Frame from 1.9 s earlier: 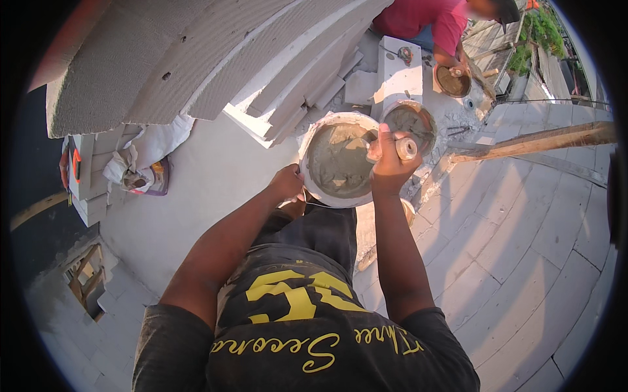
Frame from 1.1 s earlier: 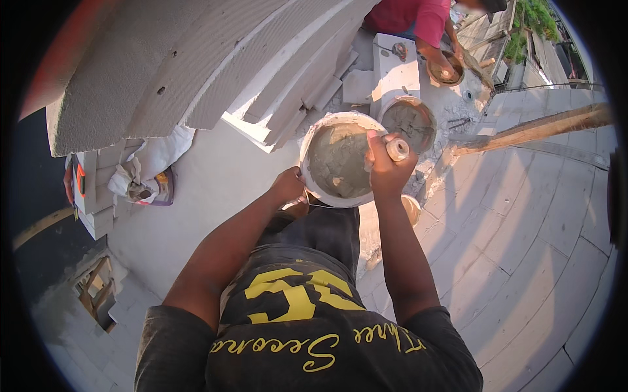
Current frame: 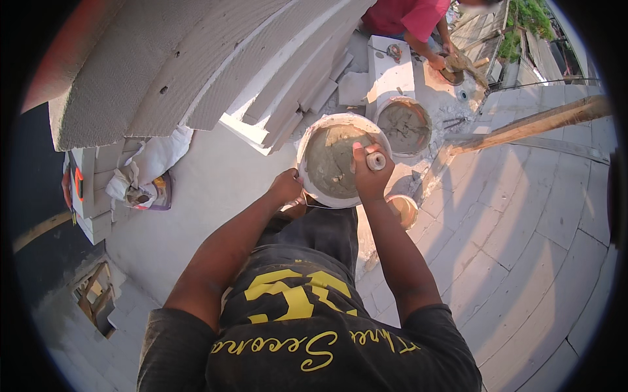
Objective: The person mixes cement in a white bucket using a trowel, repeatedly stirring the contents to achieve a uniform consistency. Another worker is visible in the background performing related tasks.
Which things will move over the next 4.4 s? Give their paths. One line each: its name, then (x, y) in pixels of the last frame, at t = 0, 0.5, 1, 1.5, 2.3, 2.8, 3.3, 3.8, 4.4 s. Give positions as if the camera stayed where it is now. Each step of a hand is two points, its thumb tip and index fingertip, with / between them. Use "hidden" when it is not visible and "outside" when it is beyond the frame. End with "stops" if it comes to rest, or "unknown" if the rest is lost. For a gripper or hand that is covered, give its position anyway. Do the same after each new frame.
wooden-handled trowel: (365, 162) (376, 157) (388, 156) (381, 152) (386, 153) (381, 151) (374, 154) (379, 166) (379, 172)
right hand: (369, 137)/(373, 148) (383, 139)/(384, 149) (391, 137)/(390, 149) (379, 134)/(377, 146) (383, 138)/(384, 149) (379, 133)/(383, 143) (371, 135)/(376, 144) (384, 147)/(385, 158) (437, 162)/(418, 169)

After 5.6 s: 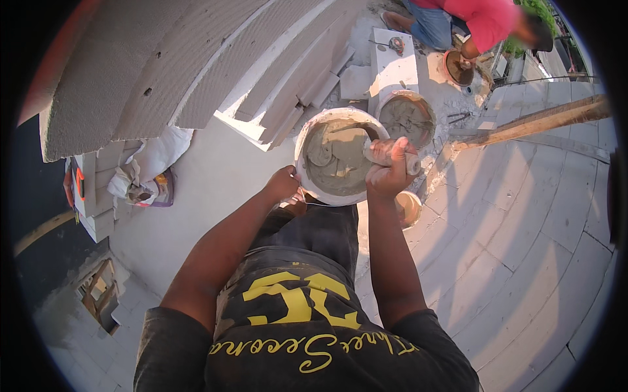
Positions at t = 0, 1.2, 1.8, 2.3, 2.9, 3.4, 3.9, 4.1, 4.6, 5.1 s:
wooden-handled trowel: (378, 154) (360, 168) (372, 156) (364, 165) (372, 160) (371, 162) (387, 159) (377, 156) (340, 151) (327, 184)
left hand: (300, 176)/(300, 180) (301, 175)/(300, 179) (301, 176)/(300, 179) (301, 177)/(300, 179) (301, 176)/(300, 180) (302, 176)/(301, 178) (301, 176)/(296, 159) (299, 175)/(296, 156) (299, 176)/(297, 158) (301, 176)/(301, 157)
right hand: (382, 146)/(375, 155) (369, 144)/(365, 157) (378, 134)/(376, 149) (368, 143)/(368, 156) (374, 142)/(376, 154) (373, 146)/(376, 156) (387, 141)/(390, 148) (376, 131)/(382, 141) (324, 157)/(335, 150) (342, 238)/(337, 215)

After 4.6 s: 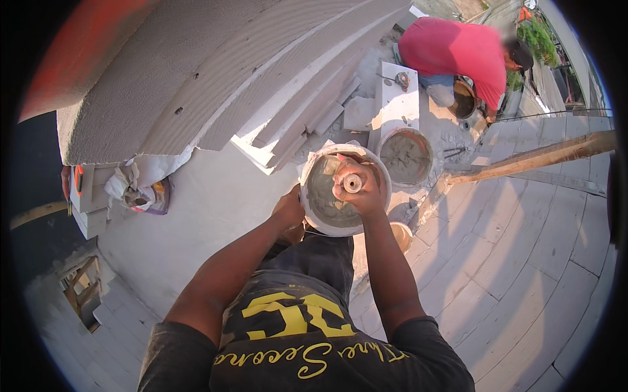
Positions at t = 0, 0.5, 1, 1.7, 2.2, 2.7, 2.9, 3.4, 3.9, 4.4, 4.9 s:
wooden-handled trowel: (345, 185) (331, 215) (341, 194) (370, 196) (369, 214) (339, 216) (326, 205) (370, 161) (368, 198) (358, 213) (346, 207)
right hand: (331, 190)/(341, 184) (341, 266)/(338, 245) (331, 216)/(343, 206) (361, 192)/(370, 200) (357, 202)/(361, 212) (321, 231)/(328, 227) (309, 208)/(316, 209) (387, 143)/(390, 144) (367, 202)/(372, 203) (356, 224)/(361, 226) (344, 217)/(349, 217)

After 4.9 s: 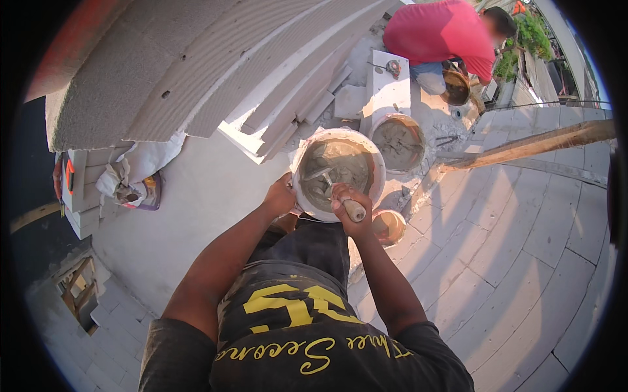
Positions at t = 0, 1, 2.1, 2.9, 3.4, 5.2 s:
wooden-handled trowel: (338, 192) (370, 174) (358, 171) (356, 178) (369, 180) (378, 163)
right hand: (336, 202)/(341, 202) (370, 179)/(371, 180) (349, 177)/(354, 178) (350, 185)/(355, 185) (366, 184)/(367, 184) (381, 151)/(383, 152)

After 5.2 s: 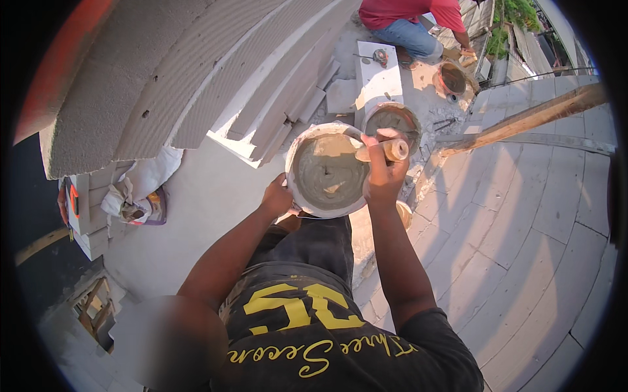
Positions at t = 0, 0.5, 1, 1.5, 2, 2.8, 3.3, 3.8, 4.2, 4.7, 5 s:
wooden-handled trowel: (369, 154) (371, 168) (371, 175) (374, 161) (361, 177) (360, 176) (379, 180) (386, 167) (378, 170) (362, 186) (367, 170)
right hand: (371, 142)/(372, 142) (367, 153)/(371, 168) (377, 153)/(373, 169) (407, 148)/(391, 161) (372, 156)/(366, 165) (362, 170)/(357, 172) (384, 168)/(373, 176) (396, 158)/(384, 165) (414, 167)/(390, 171) (393, 167)/(379, 182) (415, 160)/(399, 170)

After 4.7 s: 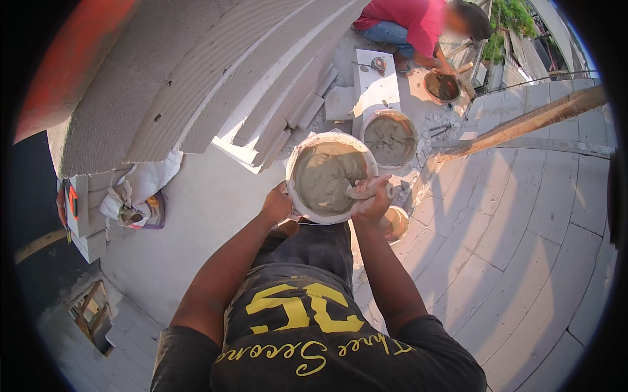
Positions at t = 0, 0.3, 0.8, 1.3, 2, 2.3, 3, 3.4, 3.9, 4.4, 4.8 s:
wooden-handled trowel: (360, 191) (365, 175) (363, 177) (349, 187) (355, 176) (358, 165) (350, 166) (334, 199) (331, 180) (358, 171) (344, 200)
left hand: (289, 196)/(292, 182) (289, 195)/(290, 182) (288, 197)/(290, 183) (290, 194)/(292, 181) (290, 196)/(287, 175) stops
right hand: (390, 172)/(377, 186) (411, 165)/(396, 175) (360, 181)/(359, 183) (350, 177)/(355, 183) (346, 173)/(355, 173) (343, 163)/(354, 164) (343, 197)/(354, 184) (334, 238)/(343, 223) (327, 206)/(335, 194) (357, 202)/(368, 191) (339, 226)/(350, 220)

